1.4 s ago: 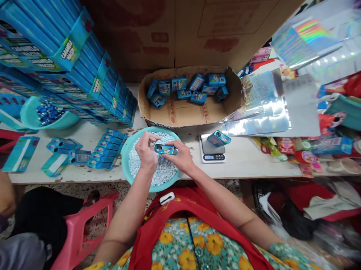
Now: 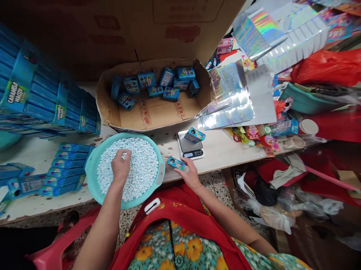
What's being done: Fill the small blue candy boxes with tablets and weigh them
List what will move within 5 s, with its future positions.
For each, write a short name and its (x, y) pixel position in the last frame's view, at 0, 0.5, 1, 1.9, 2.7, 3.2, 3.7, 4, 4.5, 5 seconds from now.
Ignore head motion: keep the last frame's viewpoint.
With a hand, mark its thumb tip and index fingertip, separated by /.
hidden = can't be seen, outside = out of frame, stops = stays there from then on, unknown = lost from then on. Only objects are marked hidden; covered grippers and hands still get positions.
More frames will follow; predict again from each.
small blue candy box: (195, 136) (194, 135) (153, 154) hidden (24, 188) stops
small blue candy box: (171, 94) (171, 94) (171, 94) (171, 94) (170, 100) (158, 140) (149, 162) (138, 170) (135, 166) (132, 163)
left hand: (130, 152)/(129, 153) (129, 152)/(127, 153) (135, 156)/(137, 154) unknown
right hand: (177, 168)/(180, 160) (192, 136)/(196, 131) (144, 163)/(147, 152) (151, 108)/(159, 99) (160, 103)/(167, 93) (149, 151)/(147, 133) (137, 175)/(142, 163) (128, 183)/(130, 171) (126, 177)/(125, 166) (124, 175)/(123, 165)

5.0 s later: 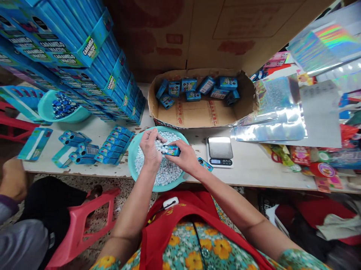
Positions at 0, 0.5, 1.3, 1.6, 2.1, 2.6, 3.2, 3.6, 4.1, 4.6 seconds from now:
small blue candy box: (171, 151) (169, 150) (168, 149) (185, 148) (188, 152) (169, 158) (170, 155) (171, 153) stops
left hand: (156, 130)/(156, 135) (151, 128)/(154, 134) (158, 128)/(159, 133) (161, 133)/(162, 133) (167, 146)/(165, 148) (153, 135)/(151, 136) (151, 127)/(154, 136) (154, 126)/(157, 134) (158, 126)/(160, 135) (148, 123)/(151, 132)
right hand: (167, 157)/(168, 148) (163, 155)/(164, 147) (163, 153)/(164, 144) (180, 150)/(182, 141) (183, 155)/(186, 147) (165, 160)/(165, 152) (167, 155)/(167, 147) (168, 152)/(168, 144) (167, 152)/(167, 144) (170, 151)/(172, 142)

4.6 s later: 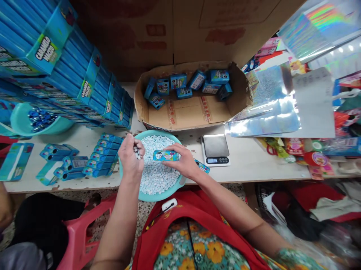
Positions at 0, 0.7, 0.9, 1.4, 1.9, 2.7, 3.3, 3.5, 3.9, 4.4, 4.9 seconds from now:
small blue candy box: (166, 156) (222, 142) stops
small blue candy box: (219, 76) (219, 76) (219, 76) (207, 81) (196, 113) (193, 147) (163, 155) stops
left hand: (133, 133)/(139, 142) (167, 152)/(167, 149) (165, 150)/(164, 148) (163, 148)/(162, 147) (147, 145)/(151, 147) (151, 147)/(152, 150) (132, 139)/(135, 145) (134, 141)/(138, 146) (137, 139)/(140, 144) (138, 139)/(144, 145) (135, 139)/(142, 144)
right hand: (162, 161)/(163, 150) (232, 116)/(241, 106) (236, 78)/(243, 75) (202, 80)/(208, 74) (203, 106)/(201, 103) (207, 131)/(183, 133) (157, 163)/(159, 153) (159, 163)/(158, 154) (158, 163)/(159, 154) (161, 161)/(161, 152) (163, 161)/(163, 152)

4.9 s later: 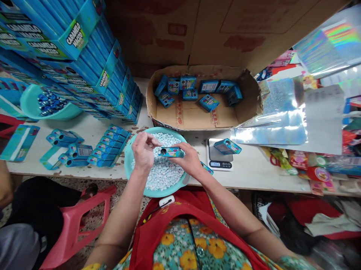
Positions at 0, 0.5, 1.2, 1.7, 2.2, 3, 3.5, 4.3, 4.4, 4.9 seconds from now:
small blue candy box: (170, 152) (190, 153) (169, 156) (170, 155) (170, 152) (169, 154) (170, 152) (171, 153) (171, 153) (180, 150)
left hand: (148, 134)/(154, 139) (180, 150)/(178, 145) (152, 140)/(151, 142) (153, 134)/(151, 135) (155, 133)/(154, 134) (152, 137)/(154, 138) (165, 144)/(165, 147) (176, 158)/(174, 157) (177, 157)/(175, 156) (190, 152)/(192, 153)
right hand: (171, 159)/(172, 150) (185, 158)/(189, 147) (170, 160)/(170, 152) (166, 159)/(169, 151) (168, 159)/(169, 150) (168, 158)/(170, 149) (172, 157)/(174, 149) (175, 159)/(178, 150) (176, 158)/(178, 149) (187, 154)/(190, 145)

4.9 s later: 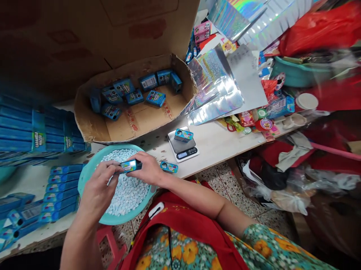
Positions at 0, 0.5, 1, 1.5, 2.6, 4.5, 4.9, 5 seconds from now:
small blue candy box: (169, 167) (169, 167) (169, 167) (169, 167) (169, 167) (185, 162) (209, 154) (209, 154)
small blue candy box: (184, 136) (185, 136) (154, 149) (140, 168) (32, 193) (36, 190) stops
small blue candy box: (130, 166) (209, 148) (184, 134) stops
left hand: (120, 174)/(125, 172) (179, 139)/(183, 130) (148, 156)/(144, 146) (95, 169)/(109, 168) (36, 191)/(17, 206) (134, 163)/(134, 162) (105, 164)/(108, 167) (102, 163)/(105, 167)
right hand: (125, 173)/(126, 162) (204, 149)/(210, 142) (175, 141)/(183, 127) (123, 183)/(126, 171) (170, 152)/(176, 143) (181, 167)/(187, 157) (207, 156)/(215, 149) (207, 155)/(214, 148)

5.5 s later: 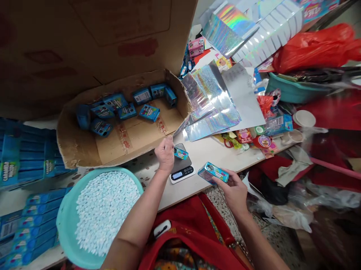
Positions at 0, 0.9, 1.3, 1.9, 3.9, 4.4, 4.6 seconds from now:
small blue candy box: (214, 174) (222, 172) (214, 177) (214, 175) (177, 158) (177, 158) (174, 160)
small blue candy box: (180, 153) (180, 153) (180, 153) (178, 152) (1, 217) stops
left hand: (170, 137)/(172, 149) (134, 160)/(134, 167) (118, 197)/(117, 195) (178, 161)/(176, 164) (46, 217)/(50, 215) (128, 193)/(127, 195) (110, 193)/(111, 201)
right hand: (214, 178)/(220, 170) (222, 174)/(228, 168) (213, 181)/(220, 174) (214, 179)/(220, 172) (193, 172)/(198, 165) (183, 169)/(188, 159) (167, 167)/(173, 157)

